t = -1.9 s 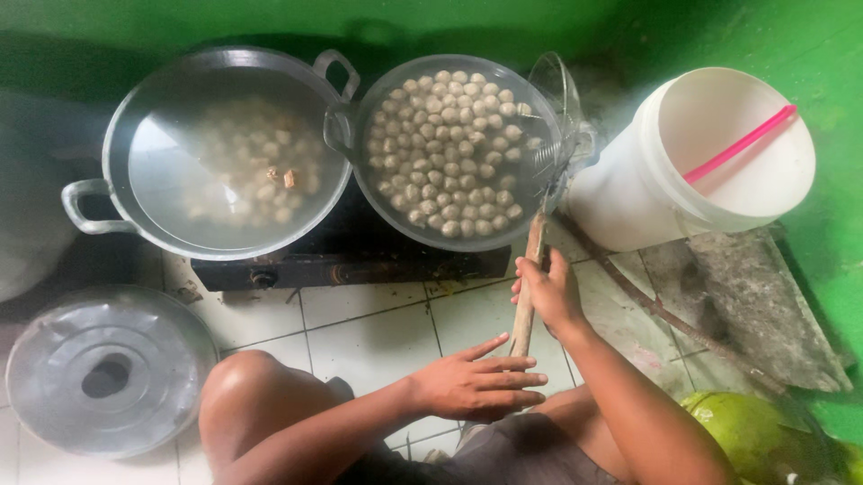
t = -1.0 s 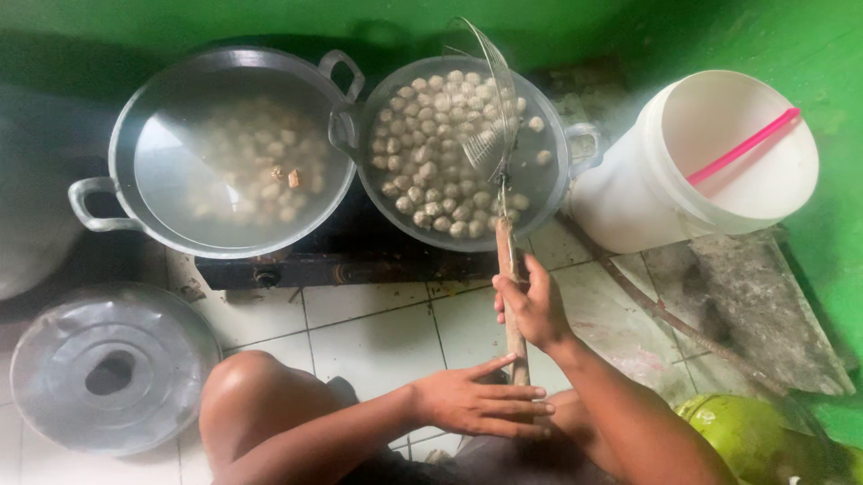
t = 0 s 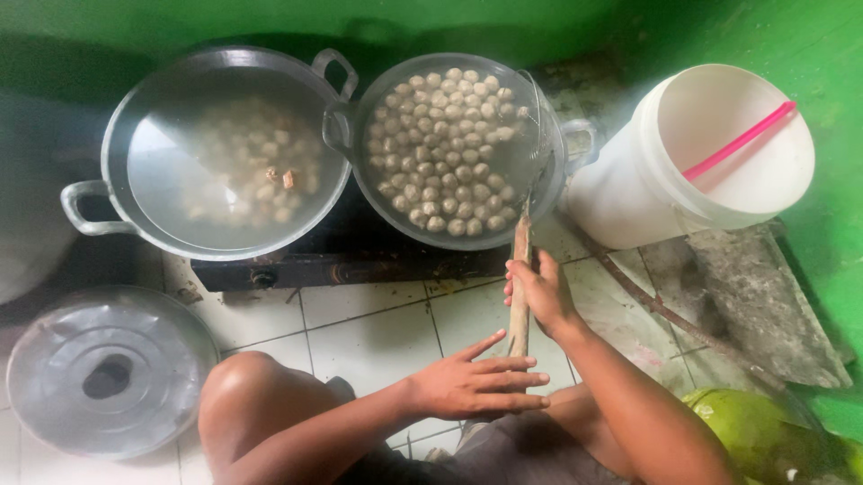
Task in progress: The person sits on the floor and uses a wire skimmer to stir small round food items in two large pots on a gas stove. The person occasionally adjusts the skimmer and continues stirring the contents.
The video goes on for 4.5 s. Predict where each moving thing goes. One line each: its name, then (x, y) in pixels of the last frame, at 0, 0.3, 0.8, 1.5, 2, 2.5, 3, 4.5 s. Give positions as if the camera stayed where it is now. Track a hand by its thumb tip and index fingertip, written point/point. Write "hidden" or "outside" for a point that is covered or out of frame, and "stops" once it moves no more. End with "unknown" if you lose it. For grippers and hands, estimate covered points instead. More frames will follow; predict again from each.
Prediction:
wire skimmer with wooden handle: (526, 209) (516, 206) (517, 199) (536, 208) (509, 204) (522, 199) (532, 208) (523, 210)
left hand: (503, 406)/(543, 404) (507, 414)/(545, 420) (498, 413)/(536, 423) (502, 409)/(542, 409) (505, 419)/(539, 432) (501, 416)/(536, 423) stops

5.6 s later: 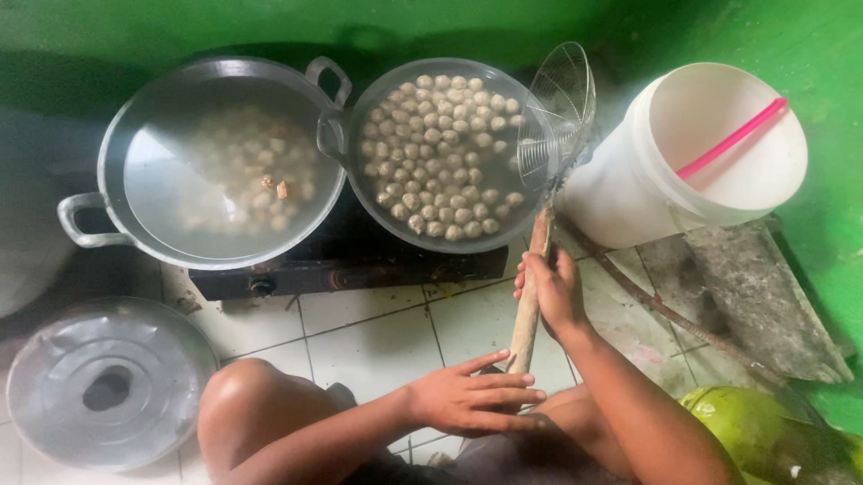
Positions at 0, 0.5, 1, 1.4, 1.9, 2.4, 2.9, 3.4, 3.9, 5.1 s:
wire skimmer with wooden handle: (547, 203) (520, 213) (508, 206) (556, 204) (530, 211) (508, 214) (501, 210) (556, 206) (520, 215) (551, 204)
left hand: (506, 421)/(538, 424) (508, 424)/(545, 437) (505, 426)/(542, 442) (507, 431)/(543, 432) (504, 419)/(542, 427) (504, 429)/(542, 449) (497, 426)/(539, 448) (495, 423)/(537, 417) (505, 426)/(541, 434) (504, 417)/(540, 399)
right hand: (527, 254)/(526, 257) (509, 265)/(510, 265) (505, 271)/(502, 263) (532, 254)/(533, 256) (514, 260)/(515, 262) (504, 269)/(503, 267) (495, 276)/(496, 264) (534, 252)/(535, 254) (513, 262)/(508, 266) (529, 251)/(531, 253)

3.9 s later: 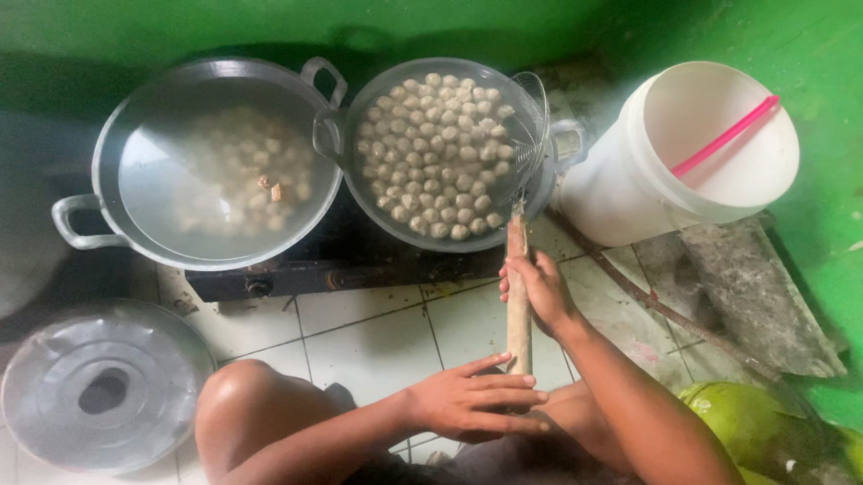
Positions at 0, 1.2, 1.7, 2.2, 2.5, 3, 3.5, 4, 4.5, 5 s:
wire skimmer with wooden handle: (518, 212) (549, 201) (516, 213) (497, 214) (485, 214) (541, 207) (514, 210) (494, 216) (517, 204) (538, 206)
left hand: (505, 420)/(541, 427) (504, 411)/(540, 393) (501, 407)/(541, 408) (504, 420)/(543, 441) (500, 423)/(540, 444) (500, 404)/(537, 403) (496, 410)/(531, 408) (497, 426)/(537, 441) (494, 418)/(530, 426) (499, 411)/(533, 400)
right hand: (511, 259)/(507, 262) (527, 247)/(528, 249) (508, 259)/(506, 262) (493, 273)/(492, 272) (480, 280)/(482, 267) (522, 253)/(520, 258) (502, 262)/(501, 262) (489, 279)/(488, 268) (504, 266)/(504, 258) (517, 252)/(519, 255)

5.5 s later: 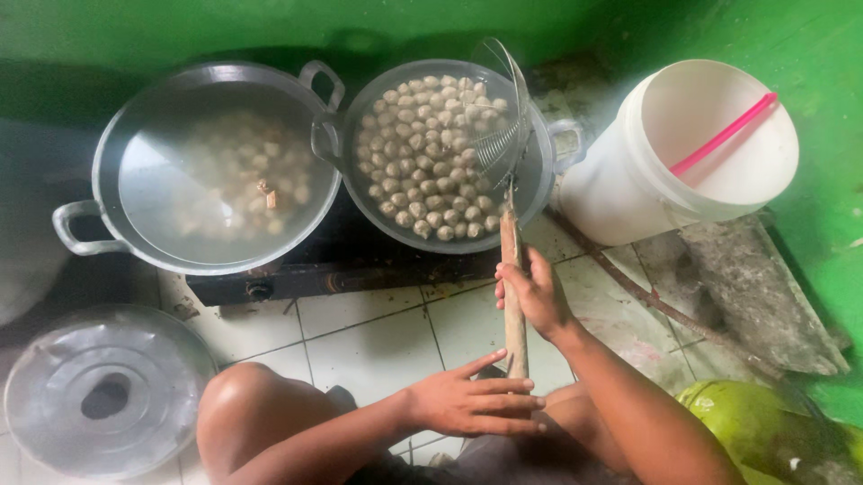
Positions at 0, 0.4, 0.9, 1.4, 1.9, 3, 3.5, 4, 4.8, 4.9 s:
wire skimmer with wooden handle: (510, 205) (516, 198) (539, 200) (511, 207) (510, 201) (547, 200) (555, 200) (541, 193) (472, 168) (469, 168)
left hand: (502, 419)/(539, 424) (501, 419)/(539, 423) (502, 410)/(537, 409) (506, 417)/(543, 428) (501, 418)/(536, 423) (448, 367)/(468, 321) (406, 387)/(422, 353) (380, 277)/(379, 242) (444, 364)/(488, 310) (436, 357)/(480, 306)
right hand: (502, 266)/(502, 264) (504, 262)/(506, 252) (521, 249)/(523, 250) (505, 263)/(503, 262) (506, 271)/(505, 256) (529, 251)/(530, 249) (538, 250)/(540, 248) (508, 226)/(521, 224) (466, 184)/(456, 208) (467, 186)/(451, 209)

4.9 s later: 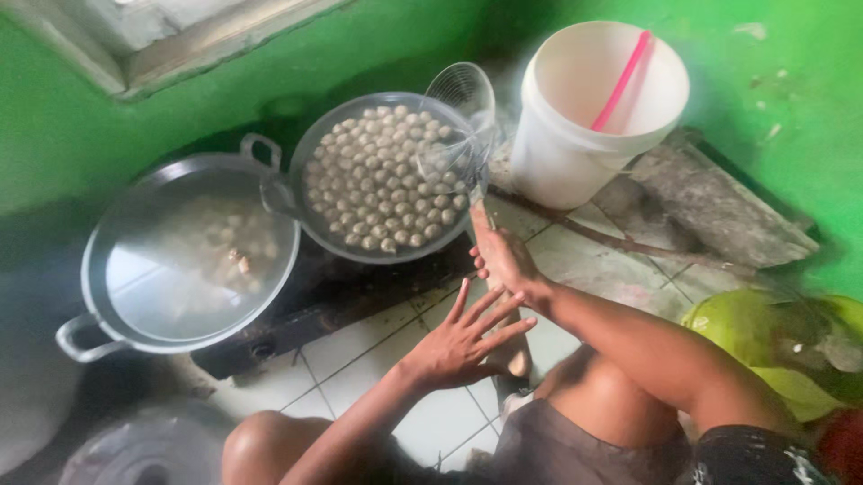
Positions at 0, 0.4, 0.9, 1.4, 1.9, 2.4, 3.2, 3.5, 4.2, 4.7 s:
wire skimmer with wooden handle: (476, 201) (490, 183) (463, 193) (444, 190) (428, 187) (475, 155) (442, 149) (433, 147) (416, 166) (435, 153)
left hand: (506, 377)/(531, 319) (486, 379)/(511, 326) (486, 374)/(518, 330) (494, 366)/(523, 333) (497, 354)/(524, 323) (503, 343)/(527, 321) (512, 280)/(517, 249) (478, 285)/(486, 247) (470, 300)/(487, 277) (476, 297)/(498, 283)
right hand: (479, 217)/(471, 240) (485, 203)/(482, 216) (460, 207)/(459, 223) (446, 201)/(446, 224) (434, 213)/(433, 226) (471, 179)/(467, 193) (457, 157)/(451, 188) (468, 163)/(456, 174) (449, 181)/(436, 208) (458, 180)/(455, 195)

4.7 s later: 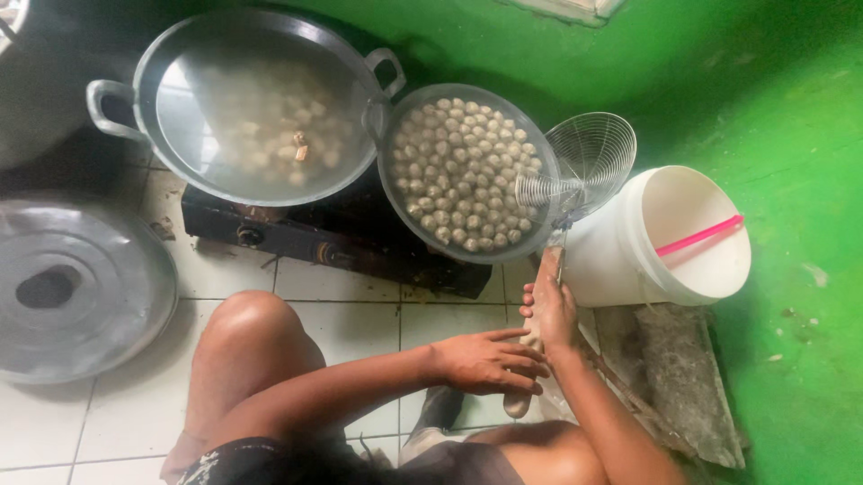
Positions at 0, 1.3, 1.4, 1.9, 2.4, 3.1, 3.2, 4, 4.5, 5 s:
wire skimmer with wooden handle: (557, 240) (526, 221) (541, 216) (564, 238) (544, 232) (568, 227) (571, 232) (538, 225) (560, 209) (558, 239)
left hand: (508, 386)/(539, 390) (501, 395)/(537, 404) (502, 395)/(539, 402) (512, 395)/(541, 393) (522, 407)/(549, 407) (513, 399)/(547, 401) (516, 397)/(549, 396) (522, 402)/(556, 401) (520, 395)/(547, 399) (536, 399)/(562, 391)
right hand: (554, 272)/(537, 278) (525, 266)/(514, 268) (535, 262)/(524, 266) (554, 254)/(543, 266) (542, 262)/(530, 266) (557, 259)/(547, 259) (560, 258)/(548, 262) (536, 261)/(524, 263) (551, 256)/(542, 256) (557, 262)/(544, 266)

